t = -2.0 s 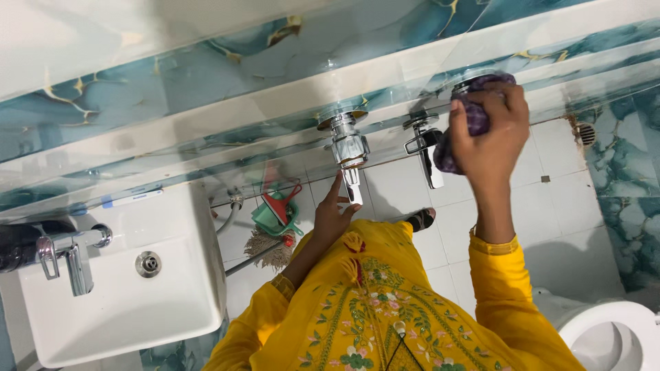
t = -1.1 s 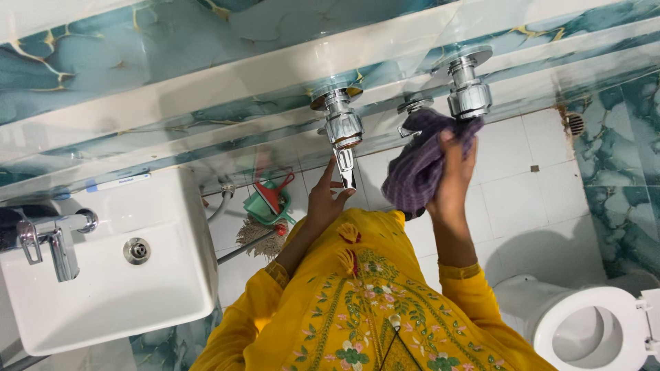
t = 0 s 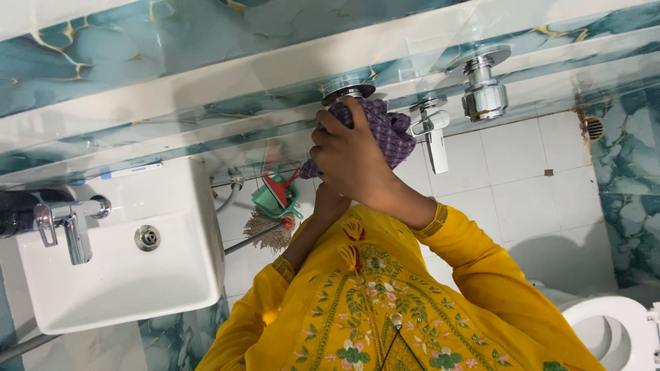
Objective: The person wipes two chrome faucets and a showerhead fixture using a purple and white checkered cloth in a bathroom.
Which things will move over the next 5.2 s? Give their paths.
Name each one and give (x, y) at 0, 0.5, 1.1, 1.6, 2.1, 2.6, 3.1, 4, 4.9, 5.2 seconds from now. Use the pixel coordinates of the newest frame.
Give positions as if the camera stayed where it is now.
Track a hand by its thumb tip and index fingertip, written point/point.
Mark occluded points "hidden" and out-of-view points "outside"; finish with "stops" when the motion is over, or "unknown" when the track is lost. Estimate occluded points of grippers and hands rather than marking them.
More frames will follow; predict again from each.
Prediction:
purple checkered cloth: (377, 132) (338, 138) (357, 148) (359, 137) (341, 139) (368, 126) (353, 144) (458, 136) (381, 133) (378, 127)
left hand: (356, 187)/(352, 179) (356, 187)/(351, 180) (361, 187)/(356, 176) (368, 191)/(351, 165) (368, 194)/(344, 161) (363, 193)/(351, 181) (368, 194)/(356, 176) (373, 197)/(350, 157) (373, 198)/(352, 159) (374, 197)/(354, 160)
right hand: (325, 167)/(324, 155) (318, 163)/(318, 149) (395, 109)/(372, 103) (367, 124)/(368, 109) (329, 136)/(337, 124) (335, 175)/(323, 148) (376, 127)/(390, 106) (426, 130)/(433, 119) (350, 148)/(384, 128) (356, 147)/(362, 122)

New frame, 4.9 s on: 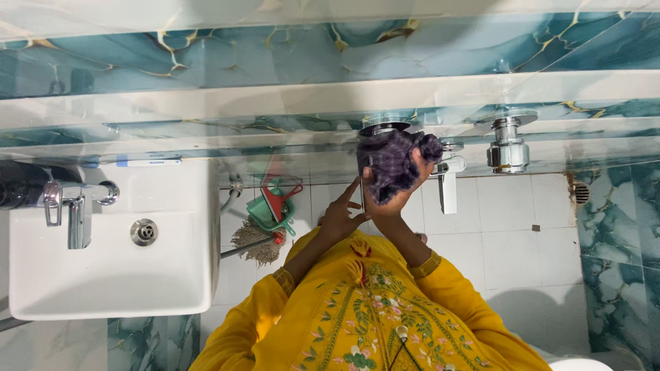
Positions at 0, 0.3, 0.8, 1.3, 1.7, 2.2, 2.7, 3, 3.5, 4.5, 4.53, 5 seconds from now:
purple checkered cloth: (393, 160) (392, 154) (381, 152) (368, 173) (367, 165) (389, 153) (382, 144) (376, 151) (349, 170) (359, 172) (359, 173) (355, 180)
left hand: (371, 219)/(355, 179) (373, 218)/(358, 181) (369, 217)/(355, 178) (368, 213)/(362, 200) (369, 206)/(363, 194) (363, 212)/(354, 183) stops
right hand: (361, 169)/(397, 155) (368, 169)/(379, 148) (362, 163)/(381, 146) (416, 144)/(367, 134) (400, 136)/(388, 130) (350, 173)/(342, 156) (346, 161)/(351, 164) (356, 163)/(390, 151) (356, 168)/(365, 154) (367, 179)/(377, 164) (366, 181)/(376, 164) (360, 186)/(371, 169)

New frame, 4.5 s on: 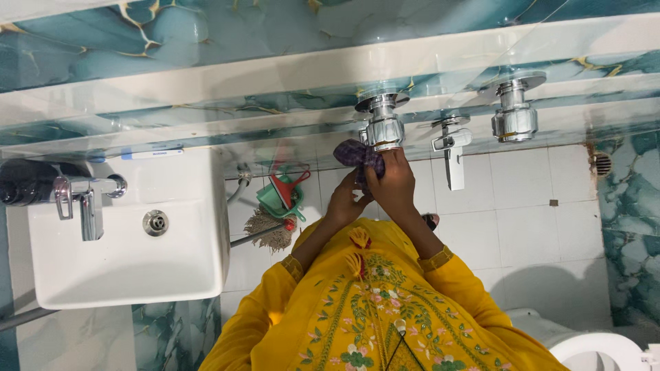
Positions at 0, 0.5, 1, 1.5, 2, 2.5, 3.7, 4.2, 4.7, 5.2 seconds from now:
purple checkered cloth: (361, 161) (357, 168) (361, 171) (385, 178) (385, 181) (377, 192) (375, 180) (369, 184) (367, 183) (370, 191)
left hand: (375, 198)/(363, 168) (371, 197)/(359, 170) (372, 196)/(361, 170) (375, 197)/(355, 160) (374, 197)/(356, 162) (367, 199)/(345, 157) (358, 199)/(356, 168) (357, 192)/(356, 170) (357, 189)/(349, 162) (363, 184)/(357, 162)
right hand: (369, 169)/(377, 150) (363, 174)/(373, 155) (371, 178)/(381, 163) (386, 147)/(379, 142) (382, 145)/(370, 148) (380, 164)/(375, 159) (362, 172)/(375, 163) (361, 172)/(366, 161) (363, 172)/(369, 160) (377, 160)/(377, 156)

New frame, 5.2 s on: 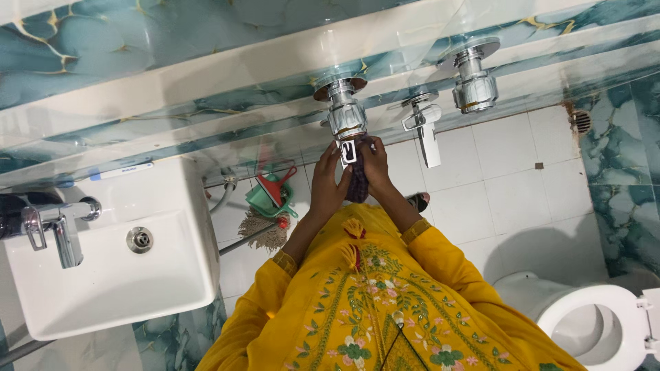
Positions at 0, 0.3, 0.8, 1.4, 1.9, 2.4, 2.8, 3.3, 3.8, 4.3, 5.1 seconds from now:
purple checkered cloth: (358, 176) (355, 184) (356, 182) (459, 149) (432, 137) (433, 152) (430, 132) (432, 134) (427, 159) (427, 156) (484, 125)
left hand: (349, 169)/(340, 148) (350, 169)/(332, 144) (349, 160)/(335, 140) (349, 163)/(347, 156) (350, 159)/(351, 156) (348, 158)/(349, 156) (349, 160)/(350, 159) (351, 160)/(350, 158) (352, 159)/(350, 154) stops
right hand: (361, 144)/(361, 139) (360, 149)/(350, 151) (358, 146)/(346, 151) (480, 128)/(474, 136) (447, 108)/(451, 100) (428, 127)/(429, 124) (413, 144)/(443, 127) (415, 142)/(440, 126) (426, 132)/(425, 129) (418, 133)/(432, 120) (490, 109)/(508, 100)

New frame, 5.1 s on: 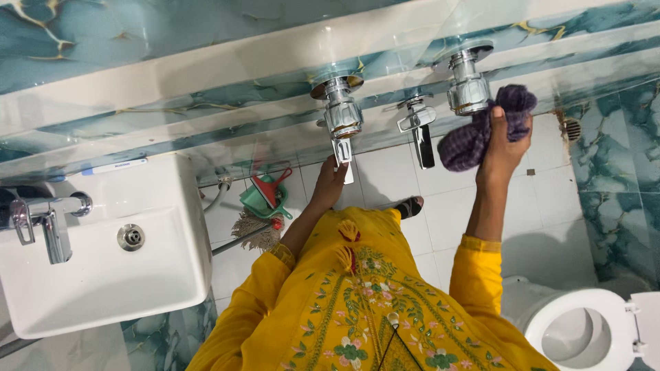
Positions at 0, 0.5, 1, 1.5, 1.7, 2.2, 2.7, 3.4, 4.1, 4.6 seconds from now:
purple checkered cloth: (481, 132) (418, 112) (407, 112) (411, 114) (428, 123) (437, 142) (420, 184) (345, 171) (346, 178) (366, 156)
left hand: (346, 163)/(344, 157) (345, 164)/(344, 156) (346, 161)/(344, 156) (347, 165)/(344, 160) (347, 163)/(344, 158) (348, 162)/(345, 157) (347, 163)/(344, 156) (328, 160)/(346, 161) (329, 161)/(341, 160) (347, 171)/(345, 161)
right hand: (486, 116)/(503, 108) (408, 129)/(421, 111) (411, 122)/(416, 100) (410, 127)/(417, 105) (440, 101)/(438, 100) (440, 118)/(432, 120) (431, 162)/(401, 165) (340, 183)/(346, 164) (343, 172)/(344, 159) (366, 142)/(368, 126)

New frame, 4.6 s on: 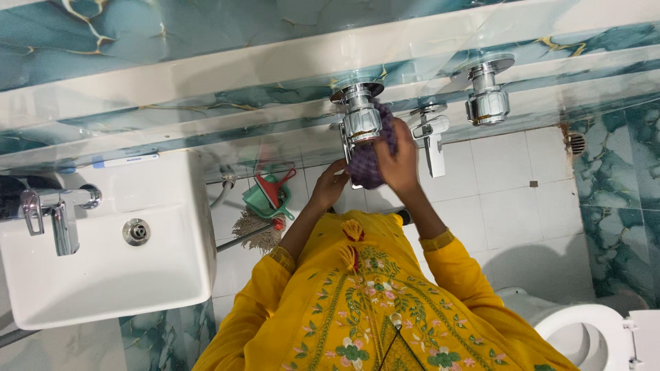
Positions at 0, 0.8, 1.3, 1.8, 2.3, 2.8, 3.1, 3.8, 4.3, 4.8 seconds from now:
purple checkered cloth: (371, 157) (349, 166) (352, 172) (349, 165) (351, 169) (354, 174) (365, 174) (361, 196) (360, 181) (434, 170)
left hand: (349, 172)/(347, 161) (346, 173)/(344, 158) (347, 177)/(346, 163) (346, 175)/(347, 159) (348, 174)/(348, 160) (347, 173)/(342, 159) (348, 169)/(339, 157) (347, 165)/(333, 155) stops
right hand: (372, 143)/(375, 127) (350, 149)/(354, 147) (357, 157)/(355, 146) (353, 147)/(361, 130) (355, 151)/(357, 144) (357, 146)/(361, 133) (374, 141)/(361, 141) (366, 165)/(350, 169) (360, 146)/(348, 152) (443, 141)/(444, 142)

